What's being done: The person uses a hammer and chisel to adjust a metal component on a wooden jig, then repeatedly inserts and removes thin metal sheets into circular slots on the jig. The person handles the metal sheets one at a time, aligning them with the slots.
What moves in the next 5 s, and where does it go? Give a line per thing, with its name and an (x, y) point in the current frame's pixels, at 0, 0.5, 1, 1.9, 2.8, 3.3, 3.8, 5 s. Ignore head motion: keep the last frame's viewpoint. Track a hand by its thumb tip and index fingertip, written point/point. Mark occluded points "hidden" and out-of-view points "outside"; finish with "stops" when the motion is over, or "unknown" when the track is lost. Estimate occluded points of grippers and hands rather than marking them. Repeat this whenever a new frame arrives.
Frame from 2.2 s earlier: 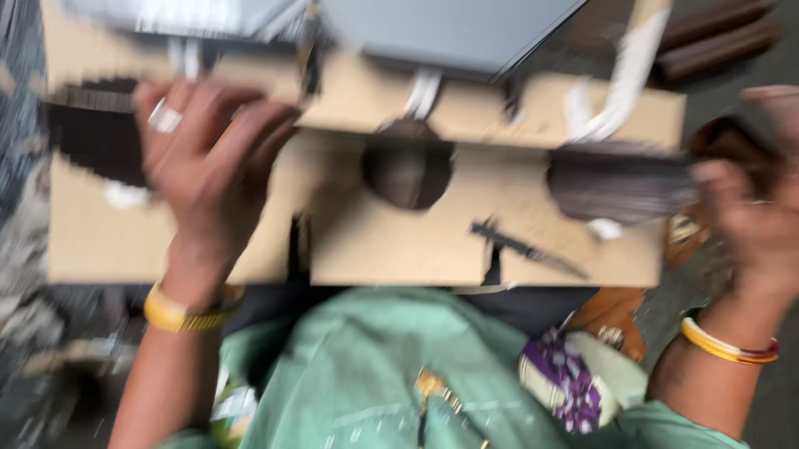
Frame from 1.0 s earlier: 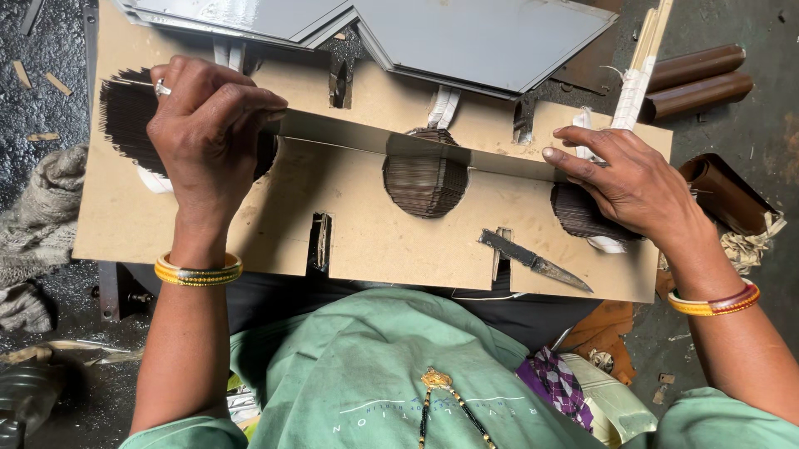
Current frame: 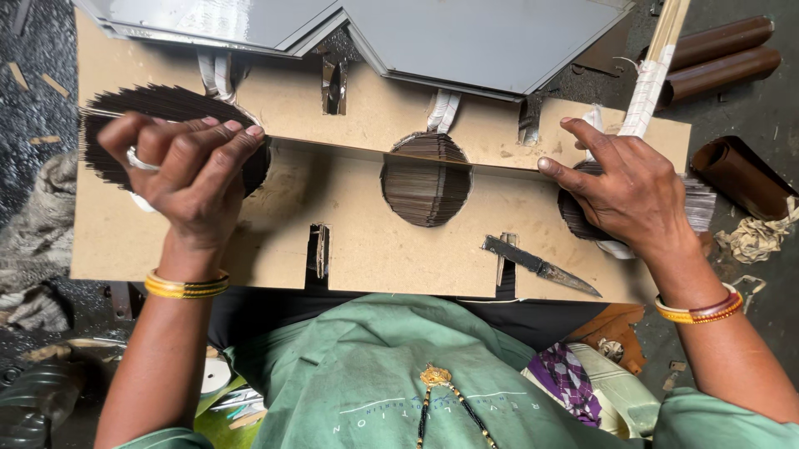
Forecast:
small dark-handled knife: (539, 266) (539, 266) (542, 279) (626, 275) stops
thin stack of notched grey metal sheets: hidden hidden hidden hidden outside outside outside (411, 247)
thin notched metal sheet: (418, 157) (435, 159) stops
left hand: (252, 136)/(256, 134) (210, 137)/(196, 117) (322, 181)/(332, 158) (270, 84)/outside (288, 71)/outside (277, 25)/outside unknown
right hand: (572, 165)/(532, 159) (520, 235)/(551, 208) (507, 270)/(519, 253) unknown

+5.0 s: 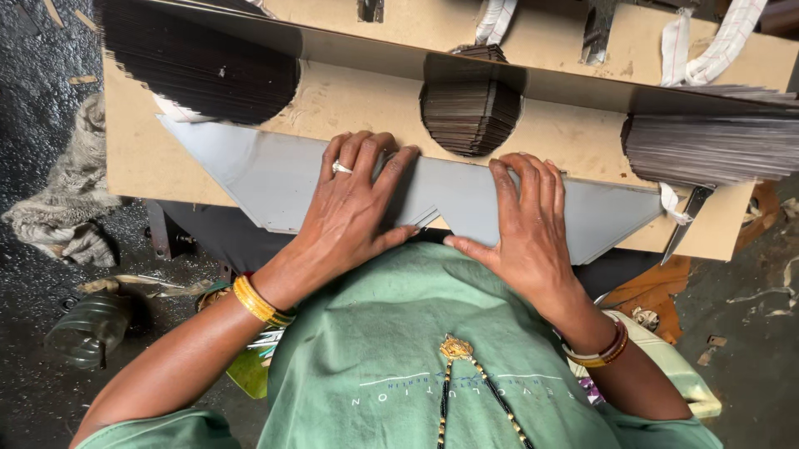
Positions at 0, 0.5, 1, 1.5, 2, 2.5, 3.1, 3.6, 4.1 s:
thin notched metal sheet: hidden hidden hidden (459, 212) (447, 101) (460, 68) (459, 71) (483, 82) (480, 94)
left hand: (413, 236)/(410, 145) (418, 233)/(418, 145) (422, 229)/(419, 144) (401, 201)/(428, 186) outside outside outside outside (176, 27)/(144, 14)
right hand: (452, 245)/(498, 165) (462, 231)/(498, 162) (465, 229)/(505, 160) (525, 228)/(534, 220) (545, 159)/(554, 153) (561, 145)/(565, 146) (547, 128)/(554, 121) (559, 140)/(565, 138) (556, 148)/(559, 148)

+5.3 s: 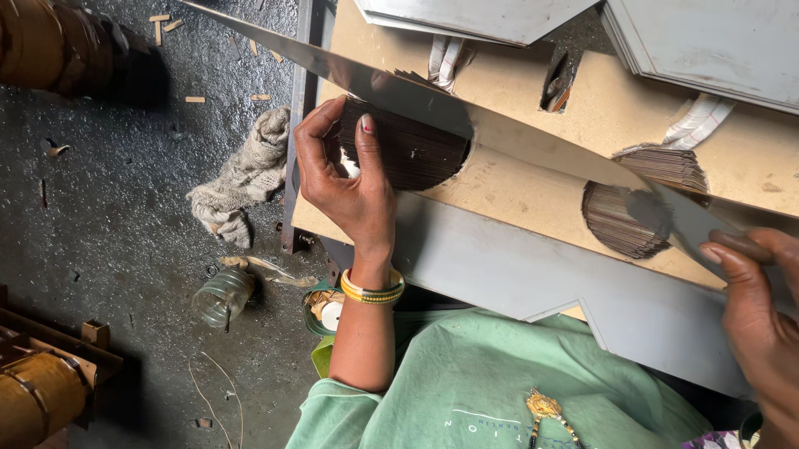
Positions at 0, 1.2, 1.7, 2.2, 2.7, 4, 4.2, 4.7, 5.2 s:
thin notched metal sheet: (649, 193) (664, 183) (668, 187) (666, 183) (660, 181) stops
left hand: (364, 117)/(341, 104) (343, 111)/(330, 78) (345, 118)/(331, 99) (344, 113)/(346, 96) (397, 109)/(382, 108) (543, 285)/(554, 217) (544, 314)/(561, 233) (544, 311)/(555, 232) (504, 316)/(519, 280)
right hand: (720, 261)/(731, 256) (786, 225)/outside outside outside outside (635, 305)/(681, 263) (591, 325)/(646, 268) (579, 316)/(648, 262) (681, 378)/(730, 336)

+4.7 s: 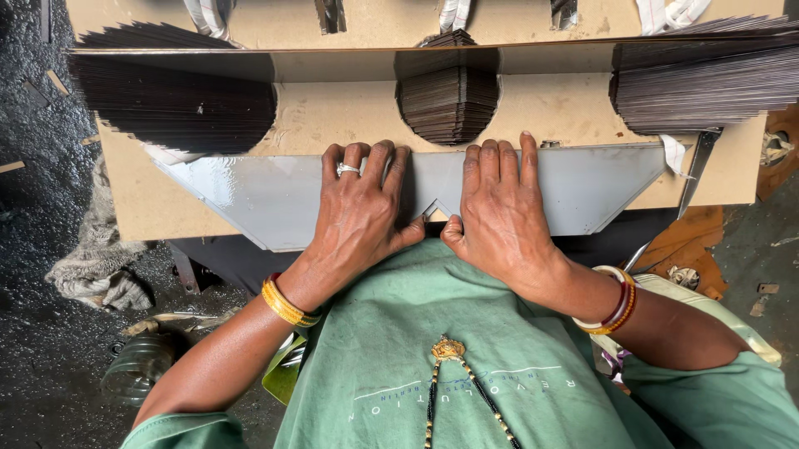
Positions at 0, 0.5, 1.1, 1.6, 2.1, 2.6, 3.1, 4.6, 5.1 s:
thin notched metal sheet: hidden (433, 228) (467, 153) (484, 100) (500, 102) (496, 89) (588, 71) (465, 49) (465, 56)
left hand: (420, 226)/(397, 148) (384, 244)/(375, 200) (423, 155)/(432, 130) (494, 64)/(545, 22) (539, 79)/(568, 32) (554, 58)/(591, 4) (566, 36)/outside (436, 36)/(436, 33) (430, 58)/(436, 47)
right hand: (452, 219)/(483, 147) (532, 230)/(551, 178) outside/(783, 122) outside outside outside unknown

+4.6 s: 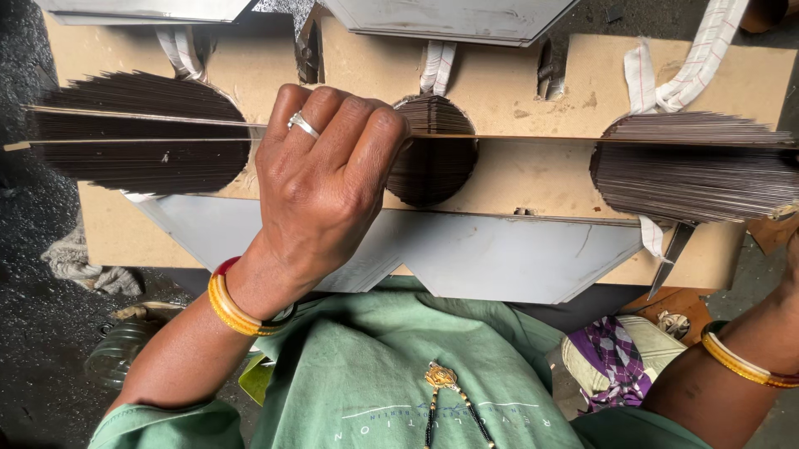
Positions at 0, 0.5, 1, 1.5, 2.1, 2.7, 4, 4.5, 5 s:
thin notched metal sheet: (424, 140) (426, 145) (429, 134) (413, 128) (412, 126) (410, 118) stops
left hand: (392, 129)/(387, 133) (387, 147)/(390, 144) (391, 126)/(391, 131) (281, 124)/(263, 104) (227, 125)/(234, 117) (254, 153)/(261, 132) (403, 268)/(383, 197) (401, 261)/(382, 194) (409, 256)/(387, 202)

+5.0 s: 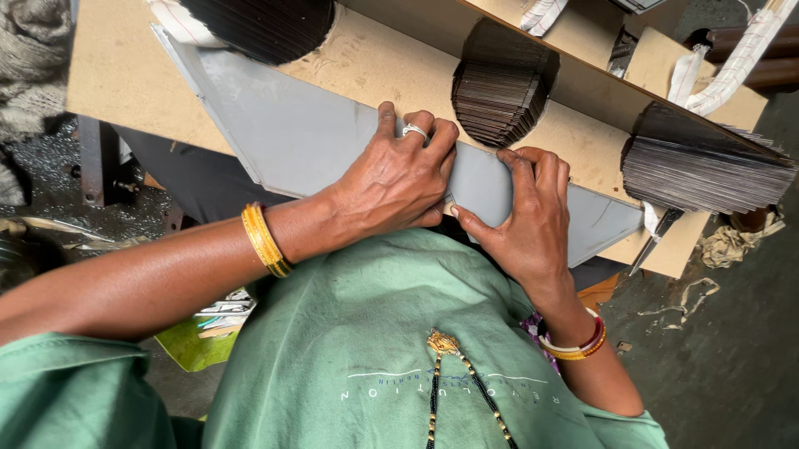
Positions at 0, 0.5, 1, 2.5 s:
left hand: (437, 204)/(432, 142) (446, 206)/(426, 155) (429, 207)/(431, 141) (425, 203)/(463, 198)
right hand: (457, 211)/(501, 155) (459, 210)/(502, 157) (453, 214)/(498, 159) (513, 237)/(529, 231)

